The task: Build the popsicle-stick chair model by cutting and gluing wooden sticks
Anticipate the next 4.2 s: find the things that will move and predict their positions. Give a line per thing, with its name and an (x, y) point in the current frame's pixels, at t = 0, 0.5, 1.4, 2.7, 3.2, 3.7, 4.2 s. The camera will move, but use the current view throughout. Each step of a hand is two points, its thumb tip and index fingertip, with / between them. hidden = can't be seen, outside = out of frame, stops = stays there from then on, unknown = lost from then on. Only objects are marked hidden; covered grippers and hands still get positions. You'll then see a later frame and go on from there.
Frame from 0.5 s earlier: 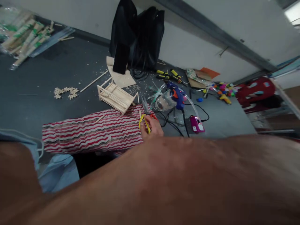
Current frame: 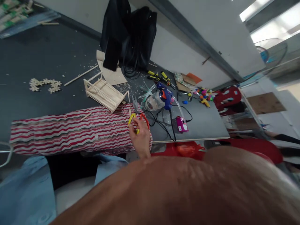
wooden stick chair model: (105, 94) (105, 94) (105, 94) (101, 84) (111, 92) (113, 92) (111, 89)
long wooden stick: hidden hidden (128, 122) (120, 120) stops
short wooden stick: hidden hidden (130, 110) (132, 110) (133, 108) (143, 96) (120, 85)

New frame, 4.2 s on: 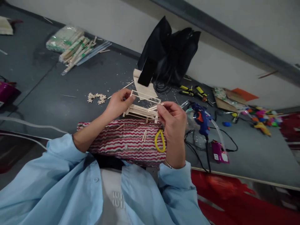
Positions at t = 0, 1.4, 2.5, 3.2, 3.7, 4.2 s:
short wooden stick: (154, 108) (155, 101) (148, 149) (156, 103) (153, 105) (152, 110)
left hand: (133, 97)/(133, 97) (151, 104)/(150, 106) (133, 98)/(135, 100) (134, 99)/(134, 102) (135, 99)/(135, 103) (134, 103)/(134, 107)
right hand: (158, 105)/(159, 106) (154, 101)/(154, 101) (147, 149)/(146, 150) (160, 104)/(159, 105) (156, 106)/(155, 107) (155, 111)/(155, 111)

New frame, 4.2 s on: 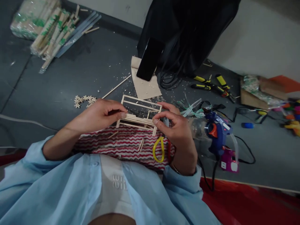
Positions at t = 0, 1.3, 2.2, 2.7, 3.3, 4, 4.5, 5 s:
short wooden stick: (149, 120) (149, 122) (150, 120) (148, 121) (150, 124) (170, 112) (148, 137) (128, 115)
short wooden stick: (131, 116) (129, 117) (132, 113) (131, 116) (130, 118) (135, 98) (146, 137) (126, 114)
left hand: (126, 113)/(127, 115) (120, 113)/(124, 117) (127, 109)/(126, 113) (124, 112)/(122, 117) (123, 114)/(121, 119) (128, 100)/(129, 99) (146, 144)/(144, 139) (129, 128)/(126, 124)
right hand: (154, 119)/(153, 119) (154, 122)/(154, 124) (155, 119)/(154, 120) (154, 121)/(154, 122) (155, 123)/(154, 124) (173, 116)/(171, 116) (144, 145)/(142, 144) (144, 144)/(144, 143)

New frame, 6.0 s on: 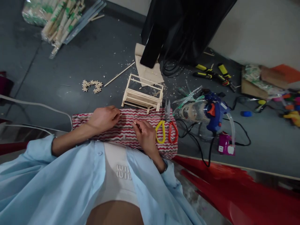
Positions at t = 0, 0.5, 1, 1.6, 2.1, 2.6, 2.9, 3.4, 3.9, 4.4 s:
short wooden stick: (141, 112) (142, 120) (141, 121) (145, 119) (144, 116) (142, 114) (142, 114) (143, 123) (143, 120) (142, 125)
left hand: (119, 115)/(118, 115) (142, 117)/(139, 119) (143, 120)/(138, 121) (142, 122)/(138, 129) (142, 121)/(136, 126) (141, 121)/(137, 122) (142, 121)/(138, 121) (141, 127)/(139, 128) (142, 126)/(138, 128) (143, 123)/(139, 129)
right hand: (132, 124)/(132, 123) (139, 120)/(139, 124) (138, 120)/(139, 125) (139, 120)/(141, 124) (141, 118)/(141, 119) (139, 123)/(139, 117) (138, 123)/(139, 119) (146, 118)/(144, 117) (168, 114)/(171, 111) (143, 118)/(142, 121)

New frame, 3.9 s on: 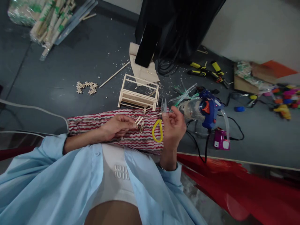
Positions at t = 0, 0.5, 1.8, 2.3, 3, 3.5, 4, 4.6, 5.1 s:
short wooden stick: (140, 121) (139, 125) (139, 122) (142, 123) (141, 121) (142, 118) (141, 112) (142, 112) (140, 110)
left hand: (139, 126)/(135, 128) (140, 123)/(136, 129) (140, 116)/(138, 128) (120, 116)/(119, 118) (143, 122)/(139, 130) (143, 121)/(139, 126) (143, 116)/(141, 116) (143, 118)/(142, 117) (143, 115)/(140, 117)
right hand: (164, 114)/(167, 110) (140, 118)/(139, 121) (141, 117)/(141, 121) (144, 117)/(145, 121) (141, 117)/(141, 120) (141, 116)/(140, 118) (139, 122)/(143, 113) (139, 122)/(140, 116) (158, 125)/(164, 117)

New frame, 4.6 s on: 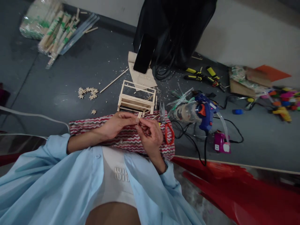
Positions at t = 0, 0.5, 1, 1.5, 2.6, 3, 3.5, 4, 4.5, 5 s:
scissors with yellow and red handles: (164, 124) (161, 127) (165, 126) hidden (147, 123) (146, 124) (145, 124) (154, 124) (144, 122) (143, 122)
short wooden stick: (140, 116) (138, 113) (139, 109) (141, 108) (134, 107) (133, 108) (132, 109) (131, 109) (131, 106) (130, 105)
left hand: (141, 121)/(140, 120) (140, 118)/(138, 120) (139, 114)/(138, 111) (137, 110)/(139, 109) (131, 113)/(132, 111) (130, 114)/(132, 112) (129, 114)/(131, 112) (128, 110)/(131, 108) stops
right hand: (137, 125)/(138, 119) (156, 128)/(163, 120) (164, 130)/(168, 120) unknown

